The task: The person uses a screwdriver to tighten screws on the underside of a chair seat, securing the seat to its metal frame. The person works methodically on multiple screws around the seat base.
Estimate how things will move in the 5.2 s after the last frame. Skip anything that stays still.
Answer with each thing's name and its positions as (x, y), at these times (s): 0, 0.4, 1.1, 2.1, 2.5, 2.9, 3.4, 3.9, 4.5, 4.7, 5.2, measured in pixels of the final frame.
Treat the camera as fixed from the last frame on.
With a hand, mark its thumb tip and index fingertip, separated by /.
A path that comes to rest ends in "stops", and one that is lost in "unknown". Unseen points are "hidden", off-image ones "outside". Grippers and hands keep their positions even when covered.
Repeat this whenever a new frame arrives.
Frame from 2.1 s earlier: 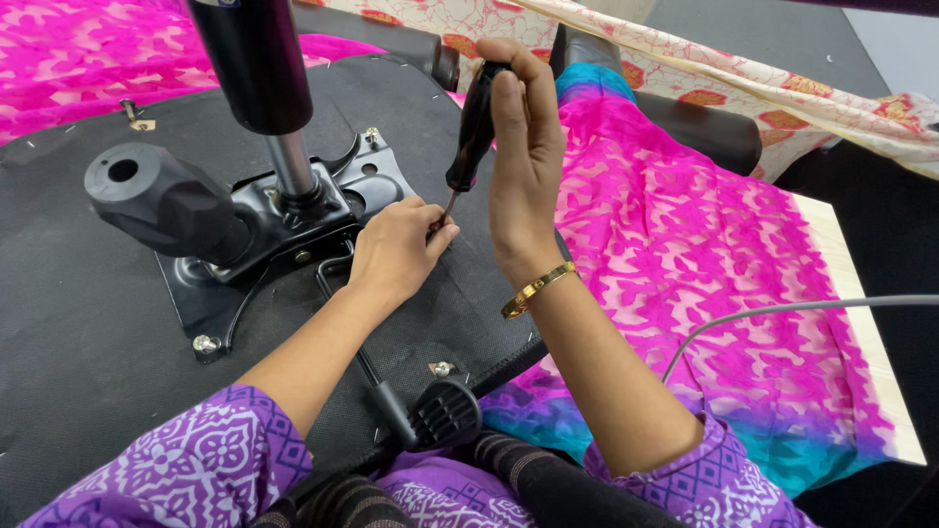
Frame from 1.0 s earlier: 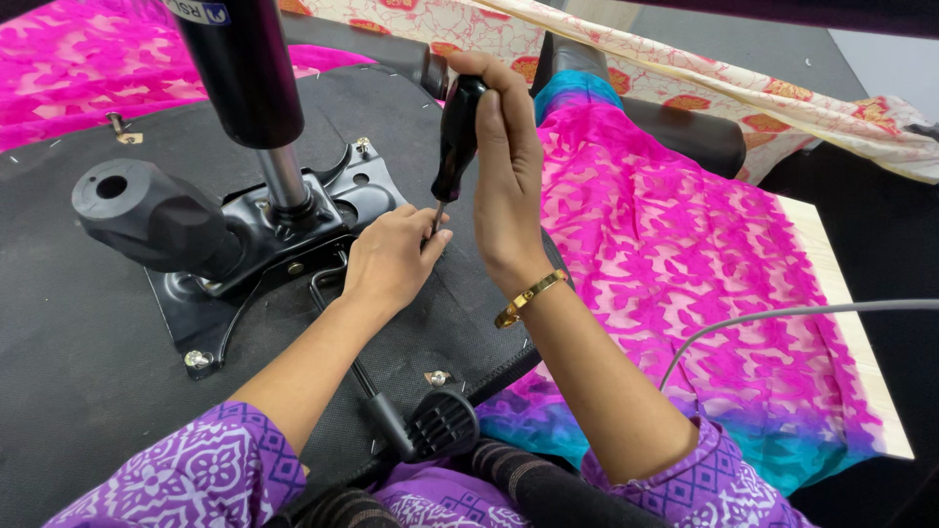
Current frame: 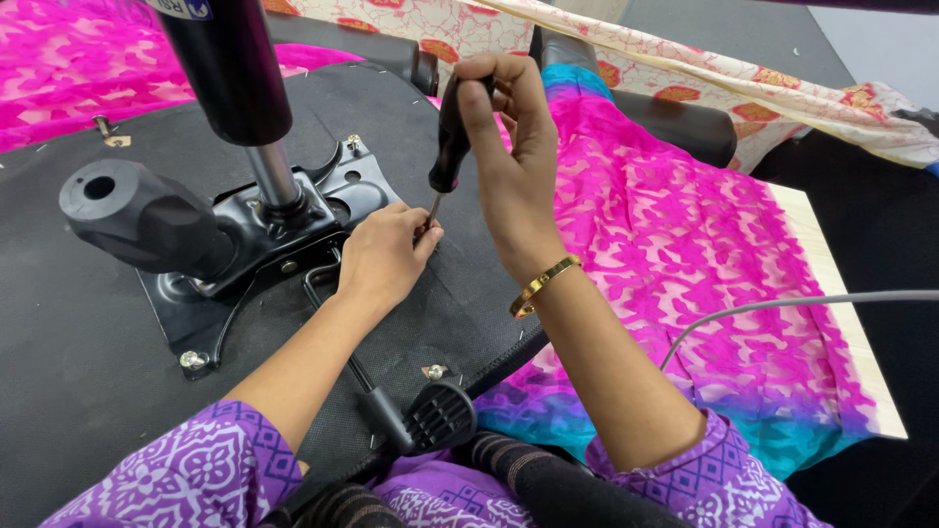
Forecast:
black-handled screwdriver: (450, 151) (458, 154) (449, 152) (457, 153) (456, 155) (452, 154) (447, 146) (452, 160) (459, 165) (504, 183) (542, 236)
left hand: (438, 229)/(425, 232) (440, 232)/(431, 230) (442, 228)/(447, 209) (447, 226)/(438, 225) (447, 227)/(436, 230) (443, 229)/(435, 225) (443, 219)/(440, 206) (447, 227)/(436, 220) (447, 230)/(426, 221) (438, 235)/(424, 212) (255, 174)/(208, 158)
right hand: (464, 92)/(462, 84) (433, 110)/(480, 99) (459, 104)/(451, 69) (490, 102)/(473, 65) (473, 95)/(468, 55) (445, 104)/(458, 66) (476, 90)/(467, 37) (451, 97)/(460, 65) (429, 161)/(450, 120) (477, 179)/(470, 167) (544, 213)/(526, 218)

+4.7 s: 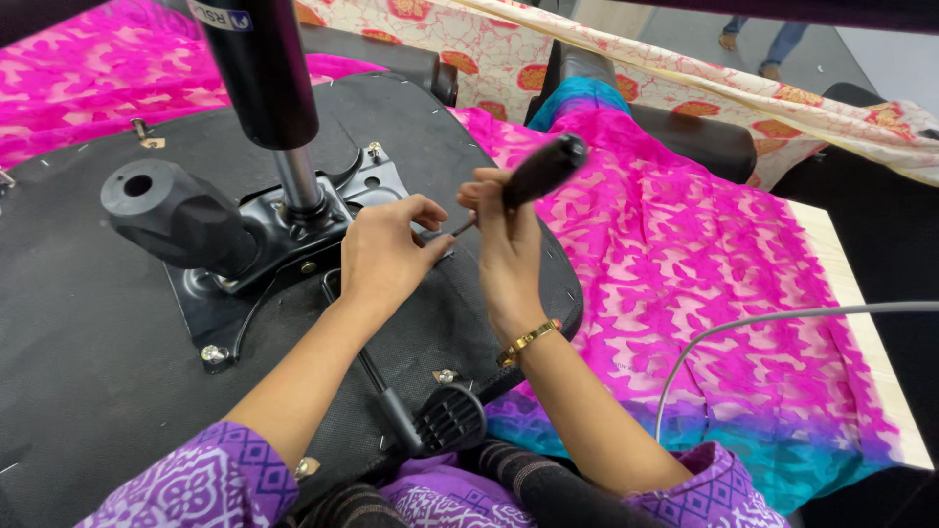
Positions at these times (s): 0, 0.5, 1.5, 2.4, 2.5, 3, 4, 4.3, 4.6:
black-handled screwdriver: (516, 189) (552, 242) (522, 241) (517, 246) (518, 246) (527, 238) stops
left hand: (450, 241)/(437, 218) (277, 179)/(233, 164) (341, 51)/outside (340, 82)/(258, 29) (337, 125)/(243, 61) (429, 253)/(423, 205) (452, 223)/(429, 217) (451, 229)/(436, 218) (457, 234)/(434, 231)
right hand: (491, 185)/(482, 174) (555, 220)/(537, 225) (498, 223)/(516, 231) (497, 229)/(507, 237) (498, 228)/(508, 238) (510, 222)/(516, 228) stops

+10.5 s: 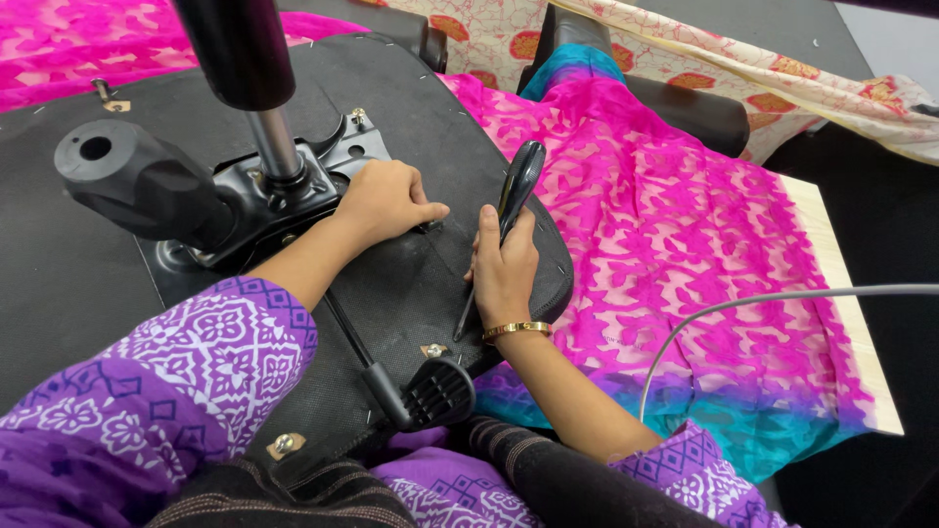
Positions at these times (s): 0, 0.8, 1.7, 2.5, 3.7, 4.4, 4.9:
left hand: (442, 213)/(413, 210) (438, 212)/(426, 204) (436, 221)/(422, 210) (439, 209)/(413, 205) (444, 218)/(430, 207) (444, 220)/(432, 210) (450, 205)/(416, 207)

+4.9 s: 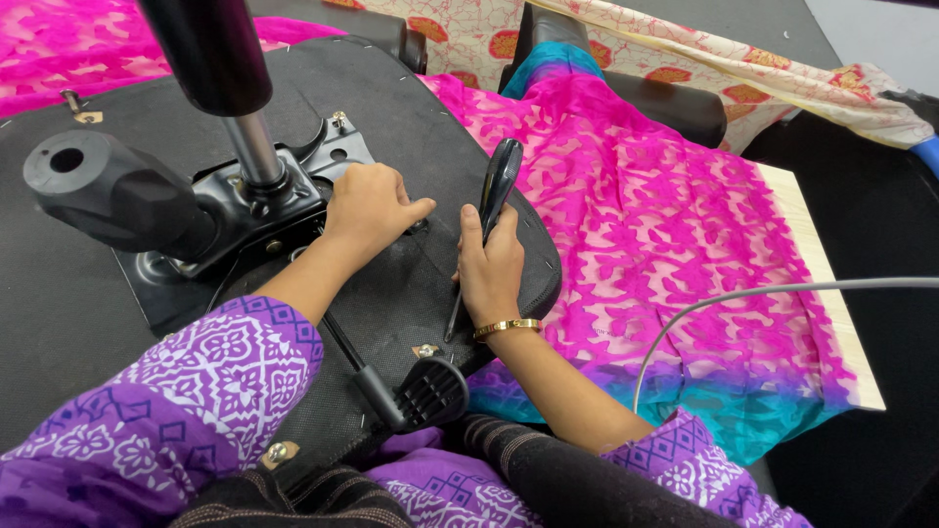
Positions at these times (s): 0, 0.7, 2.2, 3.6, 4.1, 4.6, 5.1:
small silver screw: (420, 221) (420, 224) hidden hidden (409, 205) (412, 207) hidden
left hand: (431, 206)/(397, 209) (429, 219)/(418, 200) (429, 222)/(420, 205) (422, 221)/(429, 210) (425, 221)/(425, 200) (431, 219)/(423, 191) (420, 211)/(428, 199)

